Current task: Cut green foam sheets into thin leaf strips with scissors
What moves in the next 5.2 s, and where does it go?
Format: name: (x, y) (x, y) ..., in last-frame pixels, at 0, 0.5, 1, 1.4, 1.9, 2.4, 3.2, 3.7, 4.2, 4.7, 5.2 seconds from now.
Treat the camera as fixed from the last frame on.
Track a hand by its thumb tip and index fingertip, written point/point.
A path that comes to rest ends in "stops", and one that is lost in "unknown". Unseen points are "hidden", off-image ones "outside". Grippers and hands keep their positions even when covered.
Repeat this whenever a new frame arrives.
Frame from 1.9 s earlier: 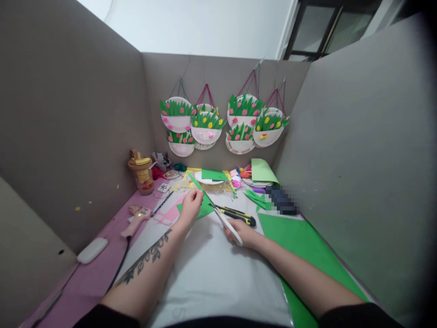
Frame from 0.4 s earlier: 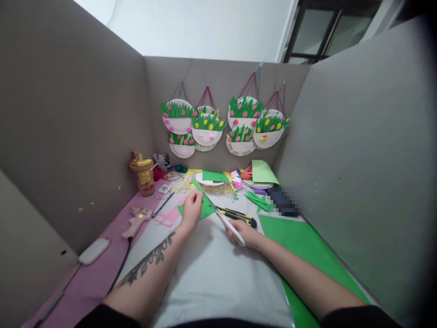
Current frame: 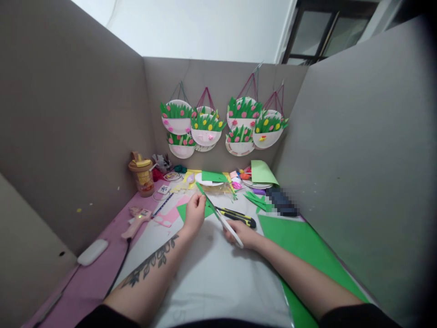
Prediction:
white-handled scissors: (223, 220) (223, 219) (224, 220) (224, 221) (224, 222) (223, 221) (225, 219) (225, 219) (237, 204) stops
narrow green leaf strip: (203, 192) (203, 192) (203, 194) (206, 198) (207, 199) (209, 202) (211, 208) (211, 209) (211, 203) (220, 215) (222, 213)
left hand: (204, 196)/(203, 204) (205, 197)/(203, 205) (202, 195)/(201, 202) (204, 197)/(202, 205) (204, 197)/(203, 205) (205, 196)/(203, 204) (206, 197)/(205, 204) (207, 198)/(205, 204) (205, 197)/(204, 201) (218, 203)/(212, 208) (228, 213)/(225, 214)
right hand: (230, 239)/(227, 237) (229, 239)/(227, 237) (229, 239)/(228, 237) (229, 239)/(227, 238) (229, 239)/(228, 238) (227, 238)/(226, 236) (230, 235)/(230, 234) (230, 234)/(230, 233) (241, 210)/(243, 206) (227, 219)/(225, 222) (225, 223)/(227, 228)

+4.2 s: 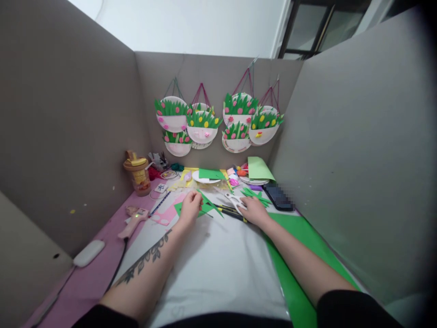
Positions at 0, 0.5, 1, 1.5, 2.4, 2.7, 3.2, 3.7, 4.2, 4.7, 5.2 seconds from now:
narrow green leaf strip: (208, 200) (217, 211) (219, 209) (219, 208) (221, 204) (217, 207) (216, 205) (215, 203) (219, 209) (217, 205) (231, 195)
left hand: (201, 195)/(200, 199) (214, 200)/(209, 205) (224, 210)/(222, 211) (223, 213)/(221, 213) (212, 199)/(209, 200) (224, 212)/(215, 215) (215, 203)/(209, 208) (209, 197)/(205, 203) (214, 202)/(211, 208) (207, 196)/(205, 201) (197, 190)/(195, 193)
right hand: (238, 207)/(239, 202) (224, 215)/(222, 219) (221, 219)/(224, 225) (223, 216)/(226, 222) (227, 215)/(231, 220) (225, 217)/(227, 219) (226, 214)/(228, 216) (231, 209)/(230, 209) (225, 219)/(228, 219) (228, 214)/(231, 216) (243, 201)/(243, 205)

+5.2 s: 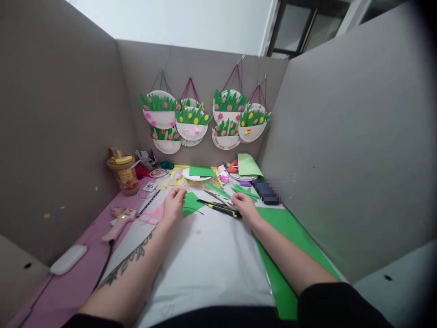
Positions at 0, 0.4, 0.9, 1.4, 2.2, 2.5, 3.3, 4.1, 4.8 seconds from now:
narrow green leaf strip: (221, 192) (241, 192) stops
black and yellow utility knife: (223, 209) (223, 209) (223, 209) (212, 206) (229, 202) stops
left hand: (186, 189)/(185, 191) (183, 185)/(182, 188) (190, 217)/(187, 216) (189, 215)/(189, 210) (191, 214)/(193, 208) (196, 214)/(195, 214) (190, 215)/(191, 219) stops
right hand: (232, 198)/(233, 202) (250, 194)/(249, 194) (201, 210)/(201, 209) (215, 208)/(212, 207) (207, 211)/(200, 210) (212, 216)/(209, 217) (208, 212)/(208, 215) (204, 213)/(205, 216) (204, 212)/(206, 214)

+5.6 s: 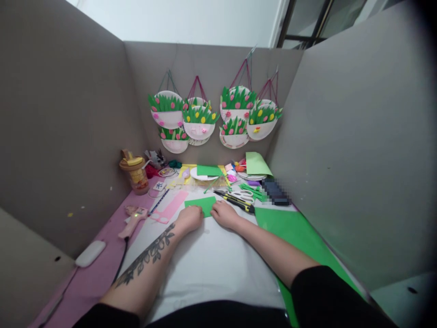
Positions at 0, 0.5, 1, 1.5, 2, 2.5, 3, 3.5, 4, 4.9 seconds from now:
left hand: (200, 214)/(199, 216) (199, 215)/(198, 217) (189, 221)/(190, 222) (195, 218)/(195, 220) (195, 217)/(194, 220) (189, 220)/(187, 220) (197, 221)/(201, 222) (194, 221)/(193, 224) (180, 225)/(181, 227) (191, 217)/(192, 221)
right hand: (212, 211)/(214, 214) (213, 211)/(214, 214) (218, 213)/(218, 216) (213, 215)/(213, 217) (214, 212)/(214, 215) (220, 211)/(220, 212) (221, 212)/(214, 211) (215, 217)/(213, 217) (222, 214)/(218, 218) (222, 210)/(216, 211)

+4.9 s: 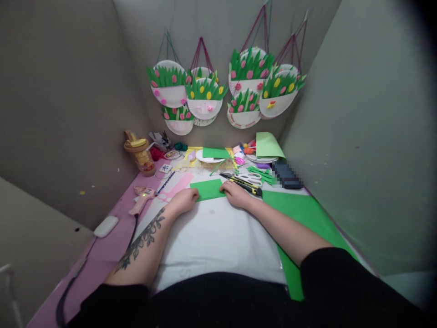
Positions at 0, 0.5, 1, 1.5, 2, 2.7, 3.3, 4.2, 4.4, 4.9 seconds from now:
left hand: (196, 197)/(197, 200) (189, 196)/(194, 197) (198, 201)/(198, 202) (201, 196)/(199, 199) (202, 196)/(206, 194) (208, 200)/(212, 200) (181, 195)/(186, 195) (200, 198)/(198, 201) (199, 197)/(198, 201) (199, 199)/(206, 194)

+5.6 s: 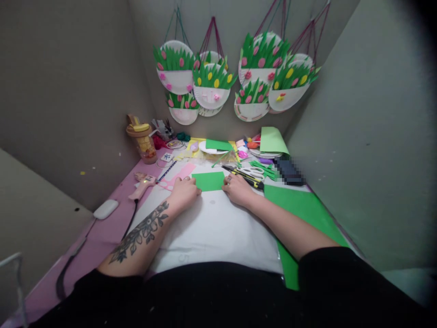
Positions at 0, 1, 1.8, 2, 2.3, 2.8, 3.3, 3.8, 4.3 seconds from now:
left hand: (200, 192)/(199, 196) (204, 189)/(205, 192) stops
right hand: (225, 189)/(224, 192) (219, 189)/(218, 190) stops

